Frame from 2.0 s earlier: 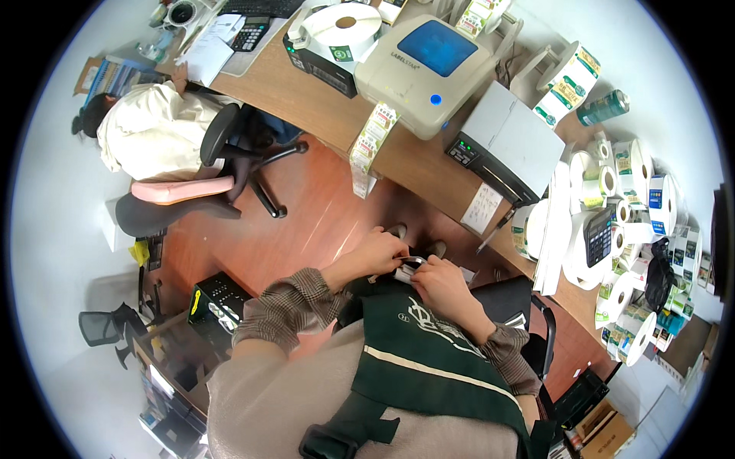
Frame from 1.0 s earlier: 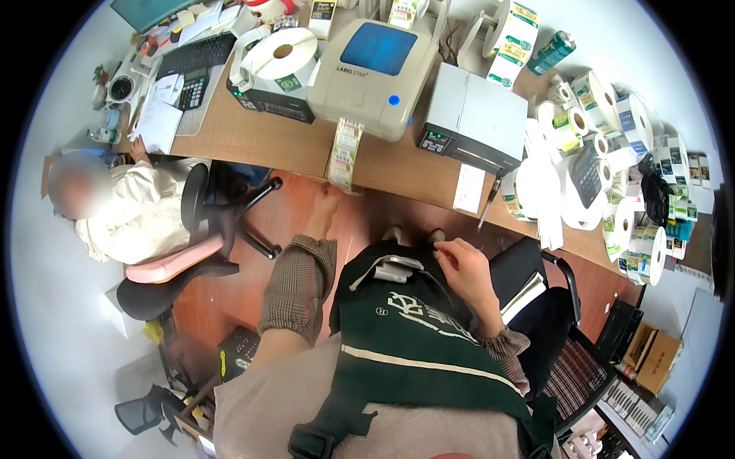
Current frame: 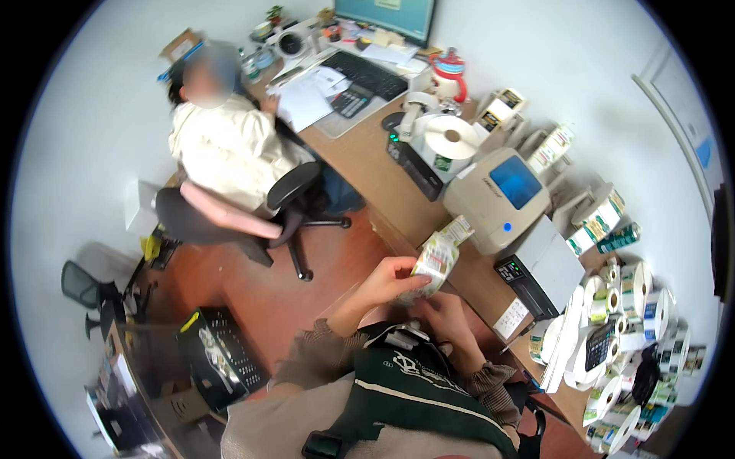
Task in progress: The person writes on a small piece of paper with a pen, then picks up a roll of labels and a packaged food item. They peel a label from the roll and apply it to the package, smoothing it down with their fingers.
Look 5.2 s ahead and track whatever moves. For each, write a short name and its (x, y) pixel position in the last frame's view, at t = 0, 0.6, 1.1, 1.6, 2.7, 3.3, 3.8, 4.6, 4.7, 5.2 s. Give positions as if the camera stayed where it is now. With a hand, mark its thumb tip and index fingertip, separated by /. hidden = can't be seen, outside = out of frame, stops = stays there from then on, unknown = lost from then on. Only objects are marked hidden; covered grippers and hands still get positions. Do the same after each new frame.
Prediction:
long strip of printed labels: (436, 258) (435, 266) (481, 330) (489, 340) (369, 322) (377, 285) (370, 283) (388, 266) (386, 264) (367, 298)
left hand: (425, 284)/(432, 273) (378, 304)/(385, 294) (416, 307)/(425, 299) (417, 350)/(425, 344) (325, 196)/(344, 196) (315, 208)/(350, 240) (370, 243)/(383, 238) (379, 231)/(387, 229) (378, 230)/(386, 229) (373, 249)/(381, 248)
right hand: (417, 302)/(416, 300) (475, 258)/(458, 271) (426, 347)/(433, 325) (511, 298)/(501, 309) (382, 342)/(385, 345) (389, 320)/(387, 322) (390, 341)/(394, 346) (417, 350)/(417, 356) (415, 351)/(416, 358) (422, 365)/(416, 373)

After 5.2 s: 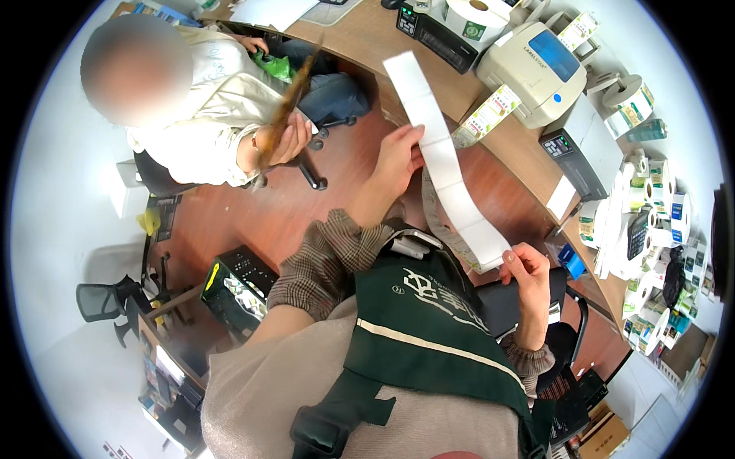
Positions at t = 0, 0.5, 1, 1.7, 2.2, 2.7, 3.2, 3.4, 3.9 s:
long strip of printed labels: (446, 178) (471, 222) (473, 218) (466, 216) (508, 202) (560, 210) (607, 220) (604, 219) hidden
black and yellow snack packet: (285, 112) (285, 112) (308, 117) (392, 63) (498, 105) (544, 123) (547, 117) (548, 116) (539, 149)
left hand: (418, 126)/(425, 125) (443, 233)/(447, 219) (301, 155)/(287, 139) (322, 120)/(324, 93) (414, 148)/(417, 111) (451, 170)/(457, 141) (442, 156)/(442, 123) (440, 156)/(442, 127) (453, 214)/(490, 198)
right hand: (509, 253)/(504, 264) (492, 236)/(487, 243) (495, 231)/(496, 235) (488, 205)/(478, 193) (521, 172)/(525, 148) (563, 186)/(570, 161) (548, 199)/(557, 179) (550, 196)/(557, 176) (571, 211)/(550, 167)

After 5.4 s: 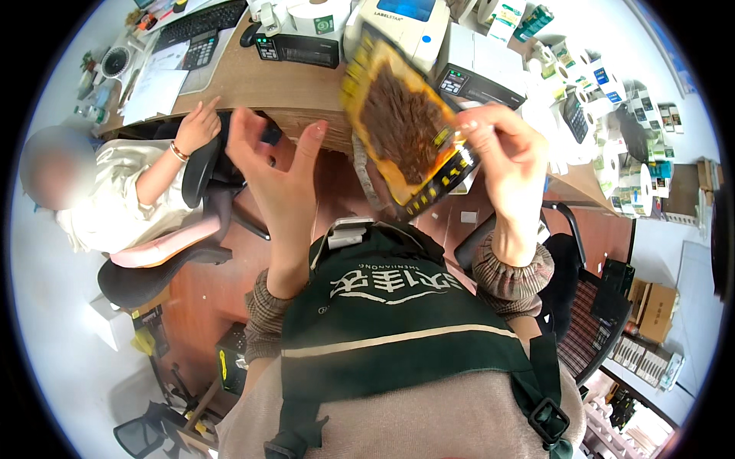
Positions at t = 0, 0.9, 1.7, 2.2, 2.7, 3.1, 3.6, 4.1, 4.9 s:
long strip of printed labels: (363, 172) (369, 94) (368, 90) (371, 86) (364, 98) (364, 103) (365, 100) (370, 90) (437, 106)
black and yellow snack packet: (404, 124) (401, 191) (402, 199) (404, 197) (395, 207) (393, 206) (393, 204) (403, 175) (420, 154)
left hand: (330, 129)/(292, 100) (392, 169)/(393, 157) (406, 142)/(394, 144) (413, 145)/(414, 137) (403, 155)/(399, 150) (392, 167)/(383, 165) (397, 168)/(386, 164) (398, 142)/(390, 138) (384, 171)/(394, 144)
right hand: (462, 125)/(455, 121) (424, 175)/(430, 172) (433, 147)/(415, 138) (436, 154)/(426, 151) (413, 172)/(407, 163) (420, 175)/(413, 166) (412, 156)/(414, 156) (417, 109)/(415, 127) (508, 105)/(487, 98)

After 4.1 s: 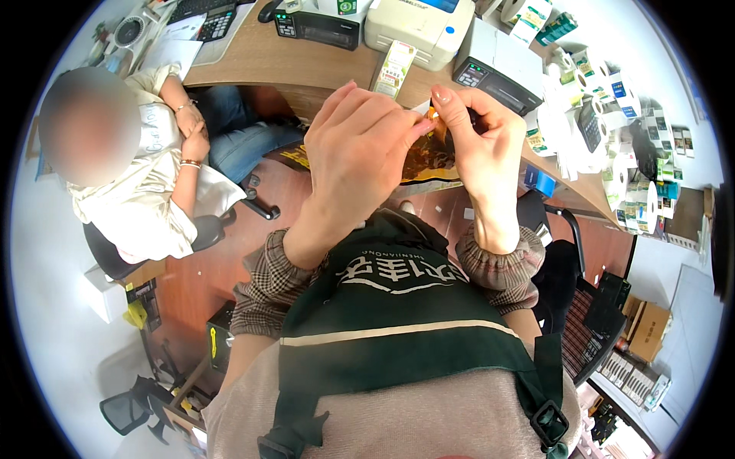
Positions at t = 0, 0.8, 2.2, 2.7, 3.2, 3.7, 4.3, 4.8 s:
long strip of printed labels: (393, 69) (466, 88) (457, 170) (533, 224) (545, 228) (535, 223) (634, 311) (633, 368)
black and yellow snack packet: (419, 158) (441, 137) (414, 165) (419, 281) (427, 275) (422, 278) (583, 368) (581, 400)
left hand: (418, 125)/(410, 119) (399, 153)/(412, 126) (380, 182)/(391, 160) (420, 358)/(441, 363) (436, 372)/(460, 374) (449, 366)/(467, 366) (555, 351)/(577, 354) (555, 375)/(583, 369)
right hand: (440, 93)/(436, 111) (538, 95)/(517, 87) (489, 125)/(500, 128) (564, 368)/(576, 326) (626, 352)/(578, 337) (607, 349)/(572, 343) (611, 411)/(617, 387) (605, 416)/(612, 410)

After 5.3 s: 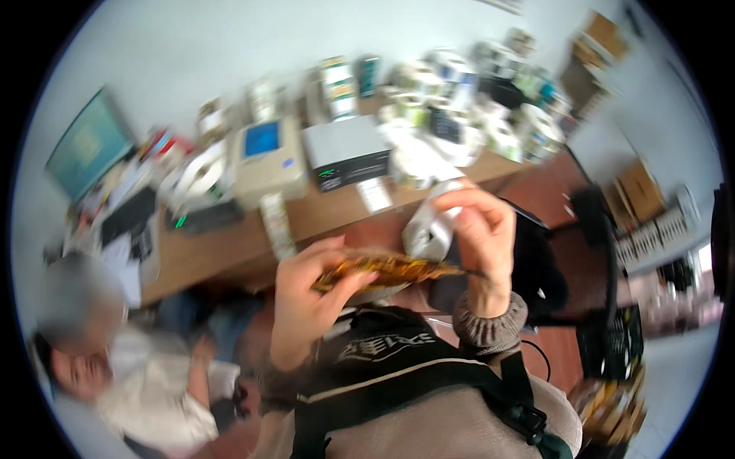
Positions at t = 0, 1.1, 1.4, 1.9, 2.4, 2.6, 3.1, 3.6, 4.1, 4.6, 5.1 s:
long strip of printed labels: (427, 229) (299, 260) (276, 265) (265, 268) (302, 325) (243, 233) (250, 228) (303, 223) (301, 217) (301, 216) (305, 321)
black and yellow snack packet: (385, 272) (338, 239) (329, 233) (319, 242) (305, 258) (296, 277) (303, 272) (299, 274) (297, 264) (285, 266) (289, 260)
left hand: (367, 272)/(366, 254) (367, 449)/(441, 428) (452, 444)/(500, 437) outside (237, 347)/(196, 294) (275, 297)/(270, 276) (273, 280)/(274, 270) (272, 274)/(271, 265) (275, 270)/(273, 259) (258, 266)/(261, 264) (266, 258)/(268, 249)
right hand: (453, 213)/(439, 207) (353, 214)/(353, 208) (351, 219)/(354, 213) (348, 221)/(350, 217) (339, 230)/(336, 222) (331, 245)/(325, 235) (310, 252)/(314, 240) (305, 257)/(309, 246) (303, 253)/(305, 243) (296, 248)/(301, 236) (297, 229)/(298, 223)

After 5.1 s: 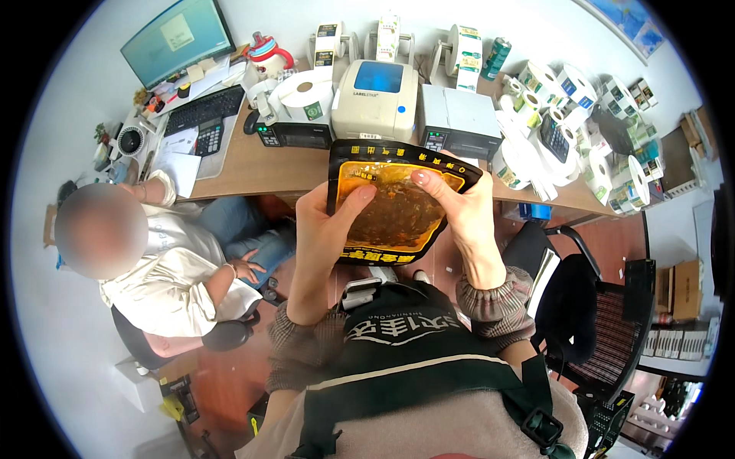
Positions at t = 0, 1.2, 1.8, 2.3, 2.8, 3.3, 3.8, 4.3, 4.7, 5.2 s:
long strip of printed labels: (385, 273) (461, 190) (457, 183) (451, 193) (428, 183) (409, 190) (428, 186) (414, 191) (409, 187) (400, 191)
black and yellow snack packet: (393, 204) (398, 213) (404, 227) (387, 217) (383, 227) stops
left hand: (369, 192)/(371, 184) (390, 229)/(383, 215) (376, 237)/(374, 222) (373, 232)/(365, 219) (377, 230)/(367, 223) (385, 249)/(378, 231) (379, 246)/(370, 231) (385, 251)/(377, 234) (384, 246)/(376, 232) (386, 239)/(380, 222)
right hand: (416, 176)/(417, 170) (438, 155)/(452, 161) (506, 160)/(501, 160) (462, 192)/(447, 183) (421, 274)/(426, 198) (409, 238)/(411, 218) (425, 238)/(427, 215) (415, 249)/(424, 222) (410, 247)/(417, 224) (408, 240)/(410, 219)

